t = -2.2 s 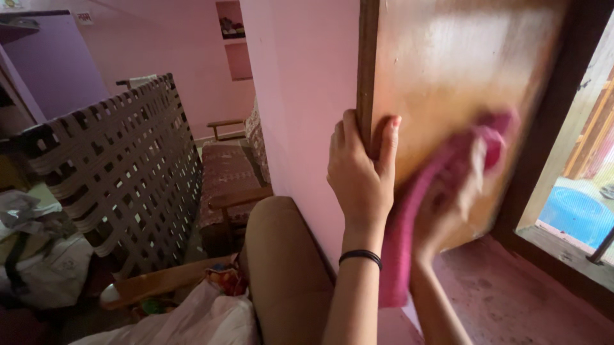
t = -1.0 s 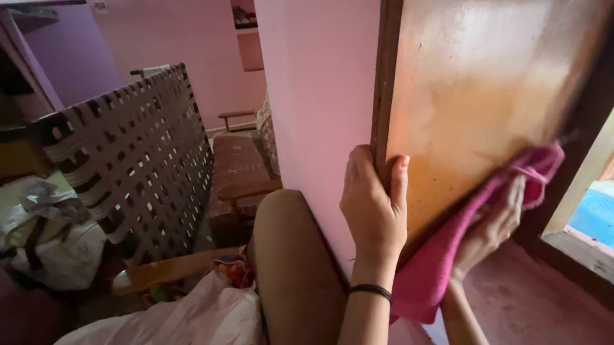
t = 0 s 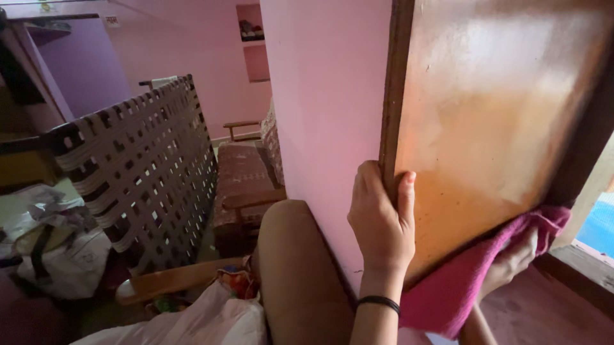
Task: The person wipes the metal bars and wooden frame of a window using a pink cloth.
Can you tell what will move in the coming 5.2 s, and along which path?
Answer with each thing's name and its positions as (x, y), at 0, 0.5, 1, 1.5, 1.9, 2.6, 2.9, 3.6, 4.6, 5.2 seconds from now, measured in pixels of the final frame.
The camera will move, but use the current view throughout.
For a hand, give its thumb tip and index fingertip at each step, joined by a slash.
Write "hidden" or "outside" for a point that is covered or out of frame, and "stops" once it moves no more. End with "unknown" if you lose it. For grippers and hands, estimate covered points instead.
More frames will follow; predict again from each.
pink cloth: (475, 264) (461, 192) (469, 255) (484, 229) (471, 216) (478, 250) (439, 215) (452, 170) (455, 197) (454, 211)
right hand: (492, 232)/(533, 222) (448, 201)/(479, 173) (510, 224)/(543, 215) (504, 207)/(526, 194) (474, 221)/(498, 196) (522, 218)/(536, 210) (434, 228)/(452, 200) (448, 177)/(468, 157) (457, 195)/(479, 177) (449, 216)/(470, 194)

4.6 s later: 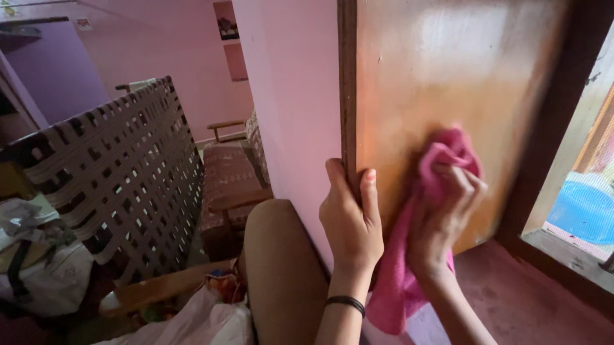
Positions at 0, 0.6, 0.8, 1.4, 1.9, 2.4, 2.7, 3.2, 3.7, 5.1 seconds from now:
pink cloth: (427, 192) (427, 206) (415, 215) (417, 201) (458, 244) (444, 233) (455, 243) (445, 228) (399, 179) (441, 140)
left hand: (369, 169)/(354, 174) (369, 173)/(355, 178) (368, 172)/(354, 177) (368, 171)/(355, 177) (367, 172)/(353, 179) (368, 174)/(354, 182) (366, 174)/(355, 181) (366, 178)/(352, 185) (366, 183)/(353, 185) (397, 65)/(342, 52)
right hand: (430, 189)/(448, 171) (423, 211)/(441, 188) (421, 221)/(431, 193) (415, 208)/(429, 185) (494, 199)/(504, 189) (459, 217)/(477, 194) (486, 209)/(496, 195) (461, 205)/(476, 193) (409, 182)/(422, 152) (447, 116)/(469, 78)

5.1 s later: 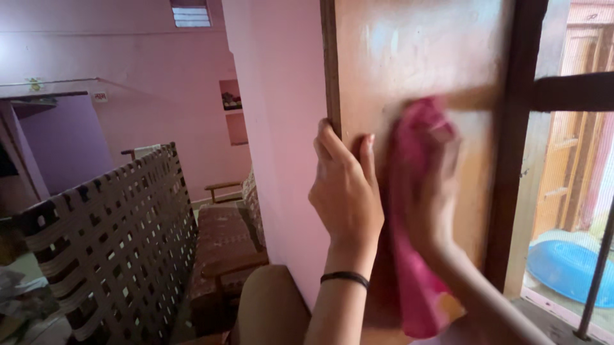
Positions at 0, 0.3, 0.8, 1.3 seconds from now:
pink cloth: (413, 192) (434, 206) (397, 207) (456, 218)
right hand: (416, 171)/(429, 142) (448, 164)/(461, 138) (389, 206)/(395, 173) (479, 165)/(499, 132)

